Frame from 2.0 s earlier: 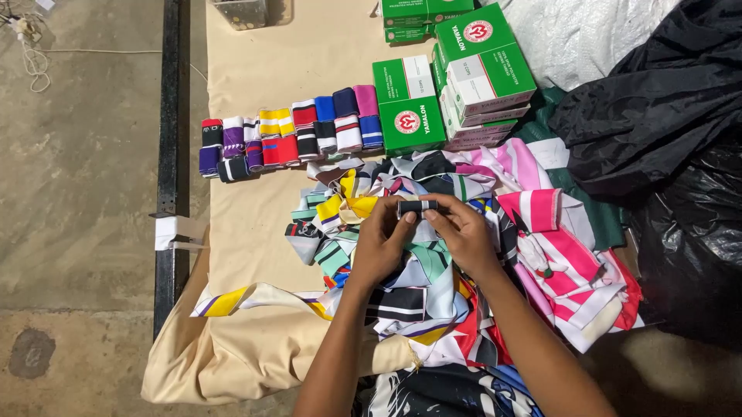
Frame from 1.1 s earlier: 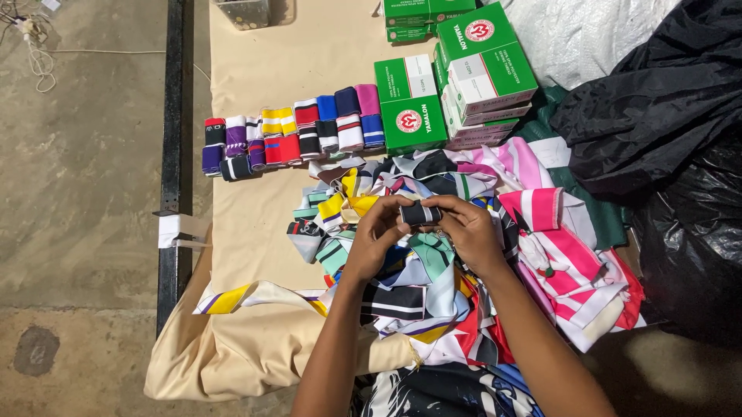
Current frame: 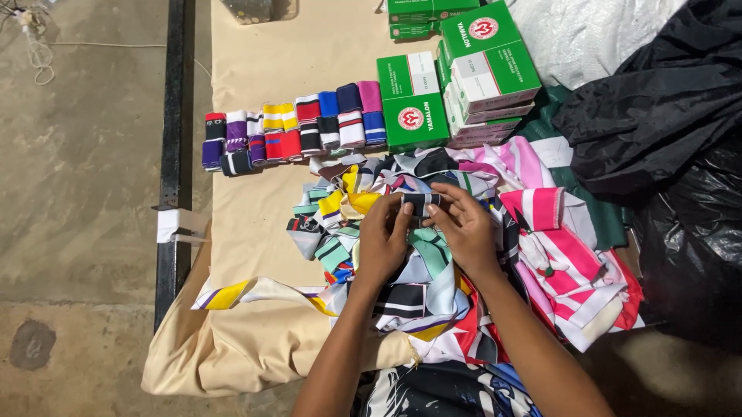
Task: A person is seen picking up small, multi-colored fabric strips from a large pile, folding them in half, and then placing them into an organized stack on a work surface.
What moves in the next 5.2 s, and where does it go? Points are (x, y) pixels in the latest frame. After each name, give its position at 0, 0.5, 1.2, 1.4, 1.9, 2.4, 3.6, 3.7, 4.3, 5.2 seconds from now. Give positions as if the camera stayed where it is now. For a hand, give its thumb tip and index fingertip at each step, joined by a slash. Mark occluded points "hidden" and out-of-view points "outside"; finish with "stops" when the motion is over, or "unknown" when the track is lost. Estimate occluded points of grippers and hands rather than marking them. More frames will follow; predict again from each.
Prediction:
black fabric strip with white stripes: (421, 205) (410, 215) (286, 111) (288, 113) (293, 107) hidden (289, 116) stops
blue and pink fabric strip: hidden hidden hidden hidden hidden hidden hidden (416, 192) (412, 213) (392, 202)
left hand: (405, 205)/(407, 193) (405, 225)/(403, 211) (280, 115)/(271, 113) (282, 119)/(274, 116) (300, 116)/(292, 101) (314, 125)/(301, 105) (419, 212)/(425, 190) (420, 219)/(422, 203) (395, 222)/(404, 221) (381, 208)/(383, 180)
right hand: (429, 208)/(433, 185) (422, 216)/(427, 189) (428, 211)/(423, 189) (428, 211)/(423, 189) (429, 210)/(423, 190) (429, 210)/(422, 192) (435, 206)/(428, 194) (437, 205)/(428, 195) (430, 209)/(426, 204) (417, 253)/(403, 249)

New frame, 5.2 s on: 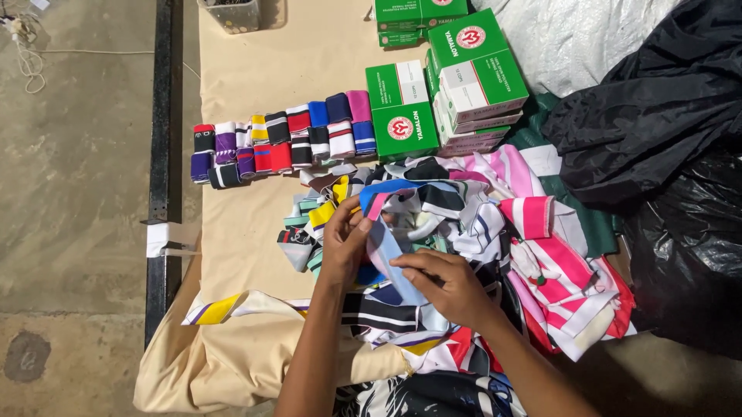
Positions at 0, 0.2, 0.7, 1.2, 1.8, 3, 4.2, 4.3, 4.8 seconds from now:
blue and pink fabric strip: (380, 214) (385, 214) (379, 213) (382, 217) (397, 211) (398, 212) (404, 212) stops
left hand: (370, 220)/(372, 191) (380, 217)/(373, 191) (361, 207)/(358, 206) (338, 201)/(349, 196) (369, 212)/(366, 198) (394, 233)/(397, 207) (402, 230)/(394, 223) (401, 229)/(392, 223) (394, 226)/(393, 219)
right hand: (406, 266)/(392, 263) (421, 256)/(404, 256) (404, 278)/(401, 256) (446, 264)/(445, 257) (444, 220)/(450, 218) (414, 226)/(407, 219) (420, 224)/(422, 208) (419, 225)/(422, 202) (410, 226)/(410, 223)

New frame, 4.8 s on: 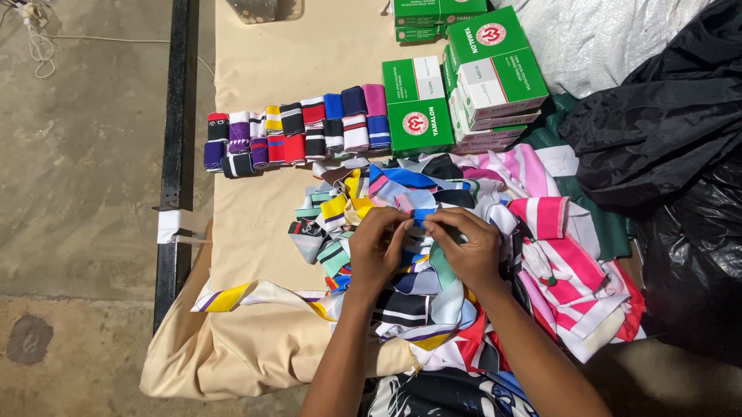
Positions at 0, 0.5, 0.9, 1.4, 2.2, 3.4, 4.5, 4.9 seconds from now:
left hand: (410, 221)/(410, 213) (412, 222)/(396, 196) (416, 225)/(405, 199) (413, 223)/(413, 206) (414, 226)/(418, 217) (413, 230)/(408, 231) (416, 223)/(405, 207) (411, 225)/(412, 216)
right hand: (426, 222)/(427, 218) (432, 218)/(431, 213) (433, 220)/(441, 186) (425, 222)/(421, 214) (432, 219)/(420, 215) (428, 221)/(421, 217) (432, 218)/(427, 202) (435, 223)/(426, 217)

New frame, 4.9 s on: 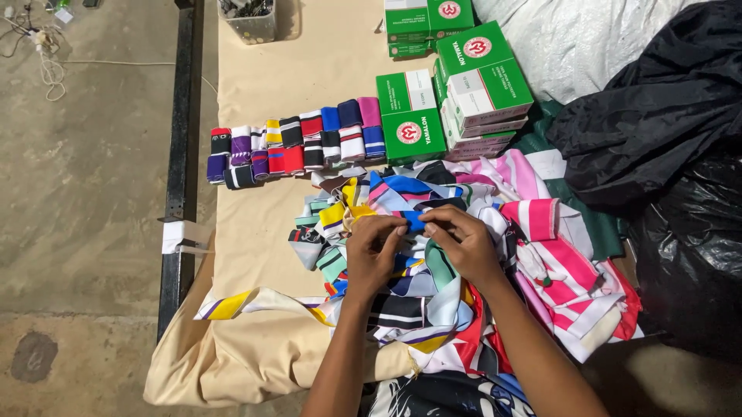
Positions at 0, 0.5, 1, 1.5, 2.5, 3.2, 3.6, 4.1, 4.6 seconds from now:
right hand: (427, 225)/(419, 219) (424, 226)/(421, 217) (425, 224)/(421, 220) (429, 220)/(423, 214) (424, 222)/(415, 220) (418, 227)/(412, 219) (422, 227)/(415, 221) (424, 224)/(420, 203) (422, 228)/(418, 219)

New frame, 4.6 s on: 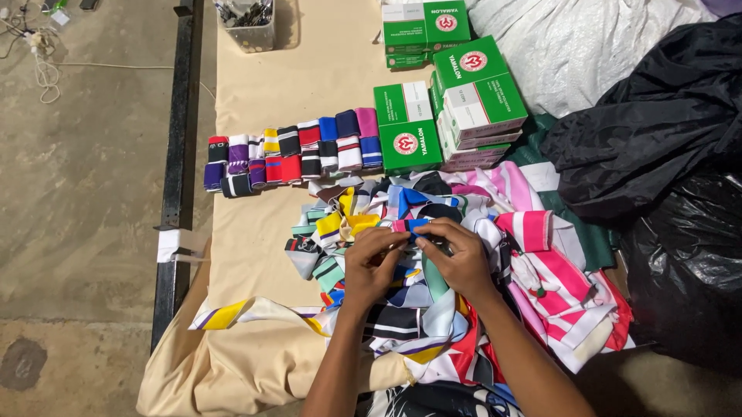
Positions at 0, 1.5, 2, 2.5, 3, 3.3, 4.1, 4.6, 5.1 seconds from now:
blue and pink fabric strip: (408, 226) (410, 233) (424, 231) (429, 224) (455, 187) (435, 219) (416, 224) (419, 233) (416, 239)
left hand: (406, 244)/(409, 234) (409, 242)/(404, 227) (414, 255)/(413, 253) (436, 262)/(415, 270) (441, 280)/(427, 284) (384, 197)/(397, 177) (428, 248)/(400, 196) (407, 235)/(409, 220) (400, 235)/(410, 224)
right hand: (418, 239)/(414, 230) (420, 236)/(413, 230) (451, 231)/(441, 226) (445, 210)/(438, 204) (480, 167)/(474, 160) (471, 214)/(463, 207) (429, 224)/(421, 218) (427, 234)/(419, 226) (417, 244)/(413, 232)

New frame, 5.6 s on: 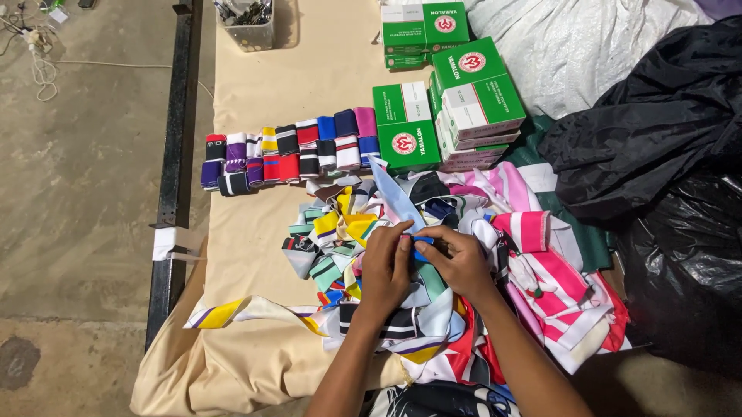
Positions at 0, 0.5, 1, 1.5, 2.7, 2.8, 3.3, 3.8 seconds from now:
right hand: (419, 243)/(415, 235) (425, 240)/(419, 219) (424, 242)/(420, 231) (430, 237)/(428, 229) (428, 234)/(421, 225) (428, 236)/(428, 219) (418, 240)/(418, 223) (419, 240)/(416, 233)

